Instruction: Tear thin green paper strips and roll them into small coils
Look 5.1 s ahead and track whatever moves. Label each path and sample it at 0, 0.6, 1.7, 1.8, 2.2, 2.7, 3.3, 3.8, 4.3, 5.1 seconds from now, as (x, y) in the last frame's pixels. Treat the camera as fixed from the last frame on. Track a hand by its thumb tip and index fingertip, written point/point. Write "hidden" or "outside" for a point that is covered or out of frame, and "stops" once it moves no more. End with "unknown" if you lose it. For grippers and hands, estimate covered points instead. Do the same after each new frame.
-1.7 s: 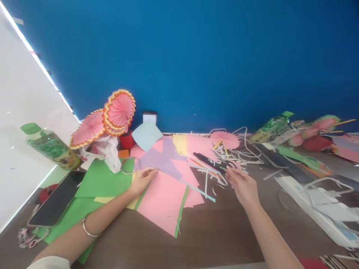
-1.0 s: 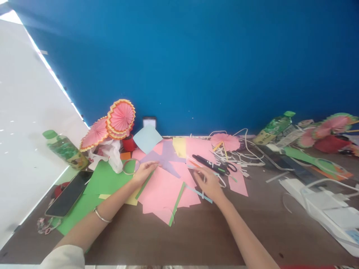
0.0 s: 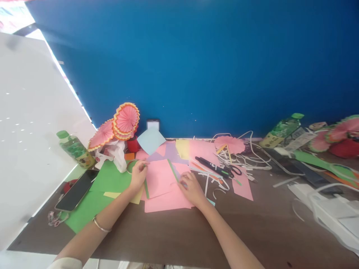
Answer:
pink paper sheet with green edges: (160, 178) (153, 163) (167, 173) stops
thin light blue paper strip: (205, 199) hidden (181, 173) (182, 172) (183, 173) (172, 174) (172, 184) (172, 185) (173, 184) (164, 176)
left hand: (146, 167)/(150, 164) (137, 166)/(141, 165) (168, 181)/(170, 183) (168, 183)/(170, 185) (170, 183)/(171, 186) (167, 179)/(170, 185) (168, 182)/(170, 189) (168, 183)/(168, 191) (166, 182)/(169, 189) (152, 174)/(152, 177)
right hand: (180, 183)/(180, 185) (186, 182)/(189, 182) (186, 163)/(191, 161) (188, 163)/(193, 162) (189, 164)/(194, 164) (180, 172)/(180, 168) (171, 180)/(169, 182) (171, 180)/(168, 182) (172, 179)/(171, 181) (200, 166)/(202, 157)

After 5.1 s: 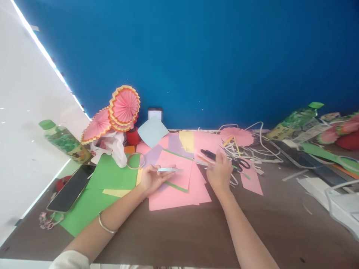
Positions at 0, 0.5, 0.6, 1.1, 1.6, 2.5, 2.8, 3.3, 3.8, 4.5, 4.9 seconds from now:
thin light blue paper strip: (167, 170) (173, 172) (173, 184) (179, 183) (178, 175) (176, 176) (173, 177) (167, 170) (171, 170) (184, 172) (188, 176)
left hand: (157, 171)/(157, 174) (162, 167)/(170, 168) (166, 167)/(175, 169) (177, 186)/(180, 190) (175, 178)/(176, 180) (173, 179)/(177, 180) (170, 177)/(172, 180) (164, 172)/(163, 173) (163, 175)/(162, 177) (174, 184)/(176, 185) (175, 187)/(180, 188)
right hand: (208, 160)/(211, 151) (184, 177)/(185, 181) (185, 184)/(186, 188) (185, 183)/(185, 188) (182, 176)/(180, 178) (181, 174)/(180, 177) (194, 165)/(193, 168) (219, 160)/(223, 152) (180, 175)/(176, 173) (190, 169)/(192, 168) (188, 169)/(191, 168)

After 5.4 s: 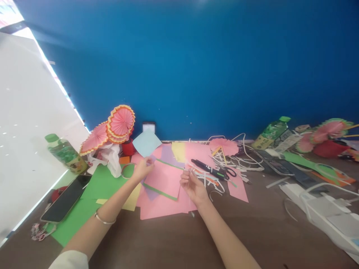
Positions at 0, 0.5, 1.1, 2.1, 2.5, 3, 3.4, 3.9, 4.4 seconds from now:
pink paper sheet with green edges: (164, 179) (165, 180) (171, 186) (169, 188) stops
thin light blue paper strip: (188, 187) (188, 194) (178, 188) (163, 169) (163, 170) stops
left hand: (154, 165)/(153, 161) (158, 164)/(156, 164) (158, 171)/(161, 169) (158, 170)/(163, 169) (158, 169)/(163, 171) (157, 169)/(163, 171) (157, 169)/(160, 174) stops
right hand: (190, 173)/(190, 171) (186, 177)/(188, 175) (167, 179)/(167, 180) (159, 169)/(160, 170) (159, 169)/(160, 170) (160, 169)/(161, 171) stops

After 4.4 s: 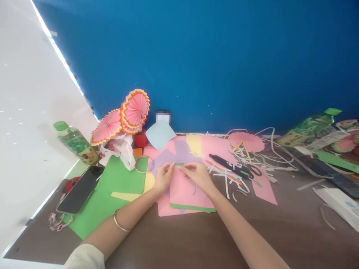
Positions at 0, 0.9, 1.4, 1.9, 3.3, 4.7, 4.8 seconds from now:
thin light blue paper strip: (184, 169) (183, 168) (182, 168) (183, 167) (183, 166) (182, 159) (182, 162)
right hand: (181, 167)/(181, 170) (180, 165)/(181, 169) (180, 165)/(179, 169) (183, 166)/(183, 168) (185, 167)/(186, 169) stops

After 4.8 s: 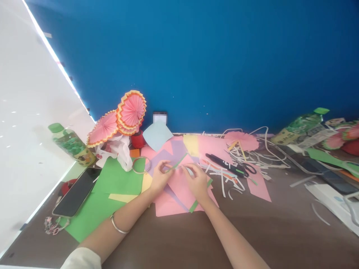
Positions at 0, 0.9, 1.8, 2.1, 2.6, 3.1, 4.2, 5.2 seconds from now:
pink paper sheet with green edges: (188, 182) (189, 188) (190, 190) (188, 191) (185, 192) (186, 193) (188, 199) (182, 179)
thin light blue paper strip: (179, 162) (177, 174) (177, 176) (175, 178) (172, 178) (173, 179) (176, 182) (168, 165)
left hand: (174, 169)/(171, 164) (181, 177)/(182, 169) (181, 175)/(183, 172) (182, 176)/(184, 169) (181, 174)/(185, 169) (182, 175)/(186, 170) (183, 178)/(185, 175) (157, 168)/(160, 159)
right hand: (184, 168)/(182, 168) (185, 169)/(185, 169) (185, 173)/(183, 171) (183, 170)/(182, 171) (185, 169)/(184, 170) (185, 169)/(184, 169) (188, 167)/(188, 169) (224, 158)/(221, 155)

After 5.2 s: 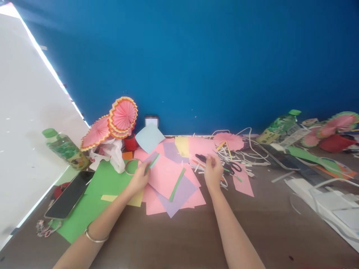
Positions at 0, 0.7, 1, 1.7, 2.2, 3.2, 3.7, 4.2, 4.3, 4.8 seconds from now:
thin light blue paper strip: (153, 163) (151, 168) (146, 174) stops
thin light blue paper strip: hidden hidden (203, 162) (194, 170) (178, 164) (174, 167) (174, 167) (174, 167) (174, 167) (176, 169)
left hand: (149, 168)/(152, 160) (162, 181)/(160, 170) (164, 178)/(166, 171) (186, 185)/(185, 185) (177, 173)/(174, 165) (175, 176)/(177, 165) stops
right hand: (209, 157)/(207, 155) (195, 161)/(194, 162) (210, 156)/(207, 158) (205, 157)/(203, 157) (183, 169)/(179, 169) (180, 172)/(175, 173) (180, 173)/(175, 174) (180, 172)/(175, 173) (180, 173)/(176, 174) (184, 168)/(181, 169)

